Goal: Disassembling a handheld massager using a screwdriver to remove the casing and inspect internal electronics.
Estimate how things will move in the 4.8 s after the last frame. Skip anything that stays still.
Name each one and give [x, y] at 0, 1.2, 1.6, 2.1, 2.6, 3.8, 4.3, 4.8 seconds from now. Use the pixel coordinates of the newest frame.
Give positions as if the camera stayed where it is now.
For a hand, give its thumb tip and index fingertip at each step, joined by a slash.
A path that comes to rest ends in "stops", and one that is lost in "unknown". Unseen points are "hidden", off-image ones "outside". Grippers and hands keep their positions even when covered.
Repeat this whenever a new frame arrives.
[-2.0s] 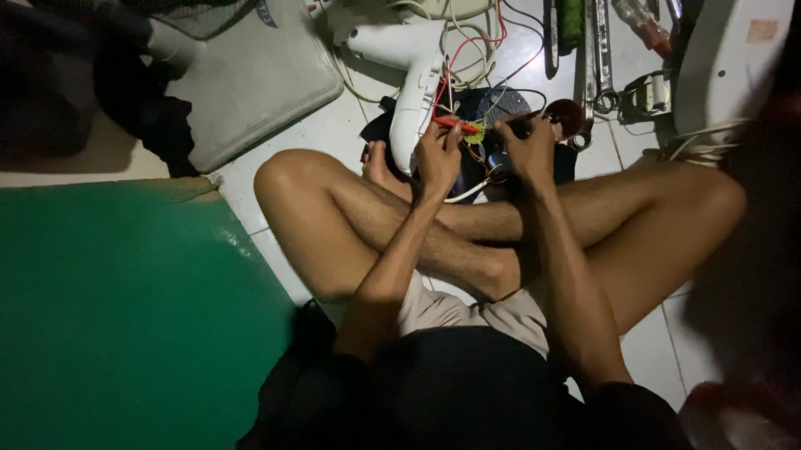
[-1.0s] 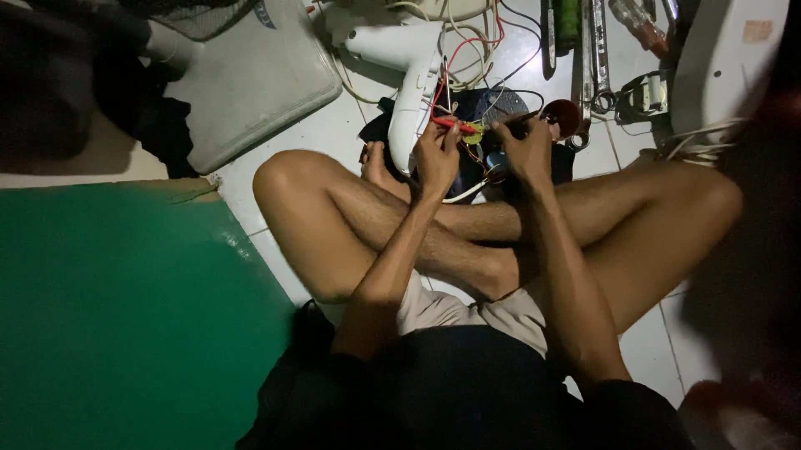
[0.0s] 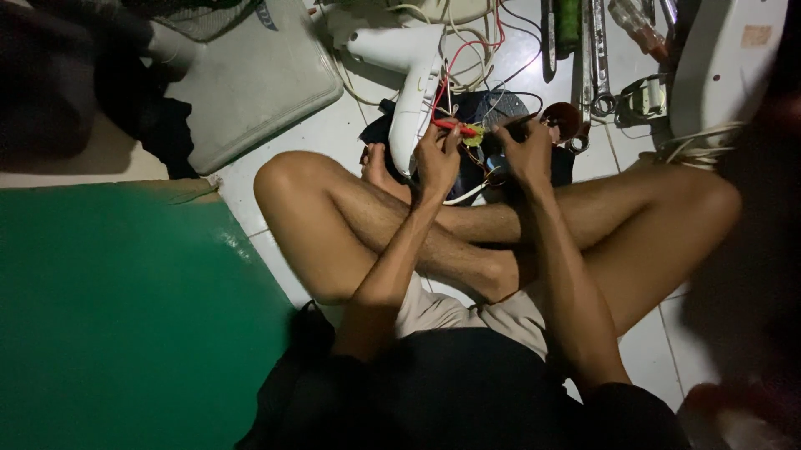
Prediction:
right hand: [494, 128]/[502, 128] [497, 127]/[502, 127] [492, 129]/[499, 131] [491, 128]/[497, 130] [489, 128]/[497, 131] [489, 125]/[495, 124] [485, 126]/[491, 125] [481, 128]/[486, 127]

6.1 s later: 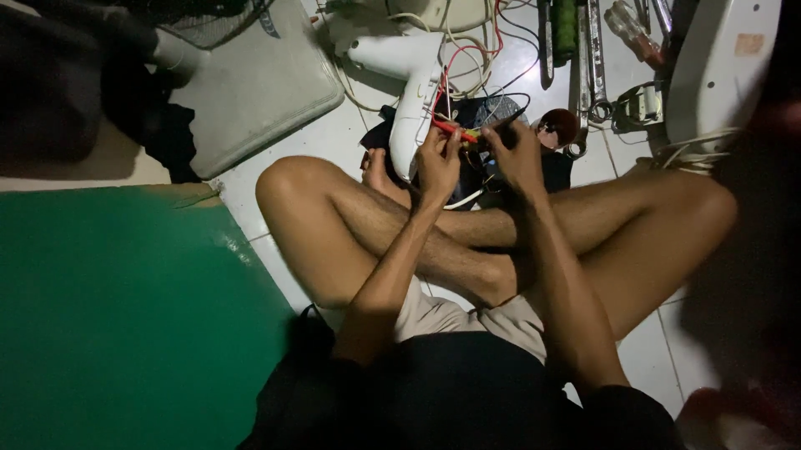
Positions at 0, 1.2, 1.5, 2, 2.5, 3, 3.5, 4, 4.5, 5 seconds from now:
left hand: [458, 132]/[456, 125] [458, 132]/[456, 125] [455, 132]/[454, 124] [455, 132]/[453, 124] [455, 130]/[453, 123] [465, 131]/[456, 122] [470, 136]/[450, 120] [473, 138]/[448, 119] [471, 134]/[448, 115] [469, 131]/[444, 113]

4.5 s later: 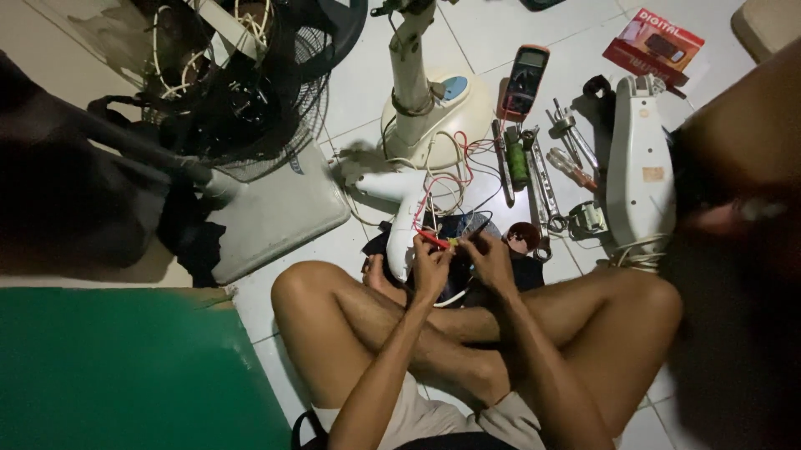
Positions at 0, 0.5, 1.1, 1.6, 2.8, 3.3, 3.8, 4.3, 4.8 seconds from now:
black multimeter probe: [476, 233] [473, 231] [471, 234] [472, 231] [469, 232] [468, 231] [467, 233] [529, 219] outside
left hand: [451, 248]/[431, 233] [450, 246]/[428, 232] [449, 246]/[429, 232] [441, 239]/[431, 234] [438, 240]/[428, 234] [437, 239]/[427, 234] [438, 241]/[428, 234] [438, 238]/[426, 225] [439, 248]/[429, 192]
right hand: [457, 243]/[462, 242] [459, 237]/[466, 239] [453, 242]/[459, 239] [455, 239]/[460, 241] [453, 241]/[457, 239] [452, 242]/[454, 240] [452, 243]/[454, 242] [501, 214]/[513, 209] [767, 35]/[745, 24]

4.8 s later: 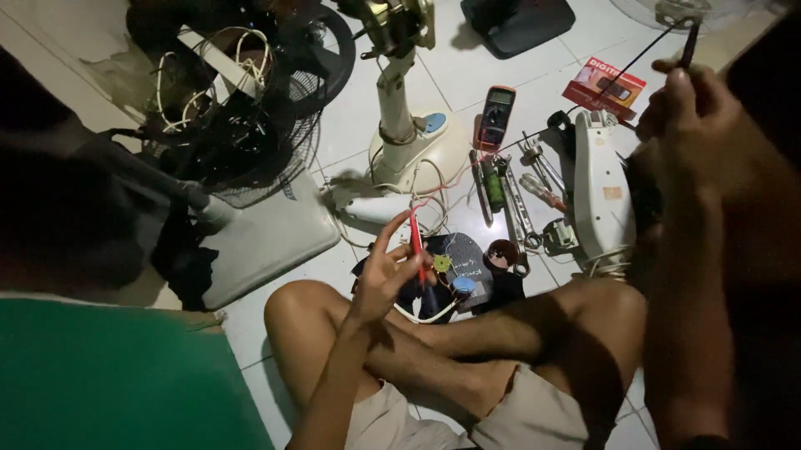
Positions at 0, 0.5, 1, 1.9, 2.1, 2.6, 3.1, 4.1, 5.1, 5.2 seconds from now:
red multimeter probe: [417, 246] [450, 279] [482, 311] [560, 319] [477, 357] [468, 329] [459, 300] hidden [444, 182] [495, 176]
black multimeter probe: [688, 48] [557, 192] [449, 310] [359, 256] hidden hidden hidden hidden hidden hidden
left hand: [419, 261]/[408, 212] [510, 367]/[544, 342] [477, 332]/[481, 282] [372, 264]/[371, 254] [455, 322]/[472, 310] [463, 337]/[468, 318] [439, 313]/[451, 299] [485, 355]/[504, 340] [461, 193]/[468, 152] [493, 189]/[501, 144]
right hand: [675, 75]/[659, 67] [482, 302]/[475, 292] [479, 326]/[465, 315] [555, 322]/[556, 313] [481, 357]/[479, 344] [461, 342]/[457, 325] [448, 340]/[472, 290] [466, 342]/[451, 336] [558, 104]/[549, 87] [547, 131]/[544, 117]

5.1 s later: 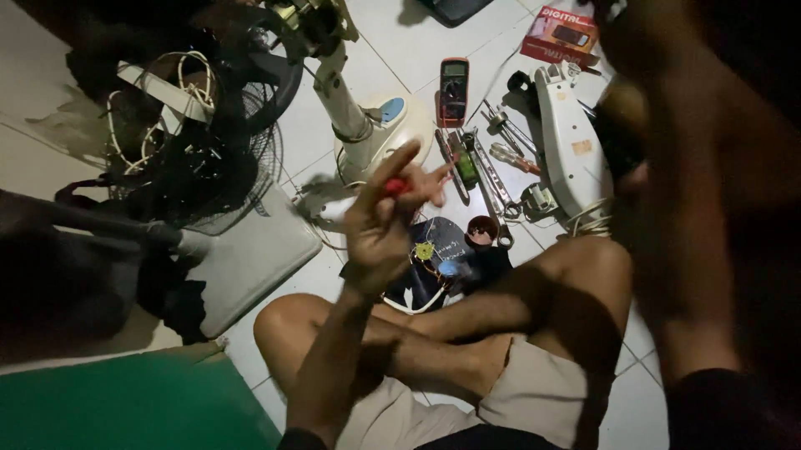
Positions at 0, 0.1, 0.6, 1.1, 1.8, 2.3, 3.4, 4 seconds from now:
red multimeter probe: [396, 186] [460, 164] [473, 206] [484, 83] [469, 138] [484, 211] [479, 223] [472, 221]
black multimeter probe: hidden hidden hidden hidden hidden [512, 194] hidden [533, 189]
left hand: [417, 194]/[416, 148] [462, 176]/[460, 128] [474, 212]/[477, 208] [479, 102]/[483, 84] [474, 146]/[477, 127] [486, 216]/[485, 207] [479, 229]/[475, 216] [426, 216]/[425, 196]
right hand: [531, 63]/[518, 45] [526, 93]/[520, 79] [515, 188]/[516, 188] [525, 176]/[505, 164] [503, 219]/[510, 218] [517, 197]/[511, 188] [522, 184]/[521, 187] [522, 207]/[526, 206]

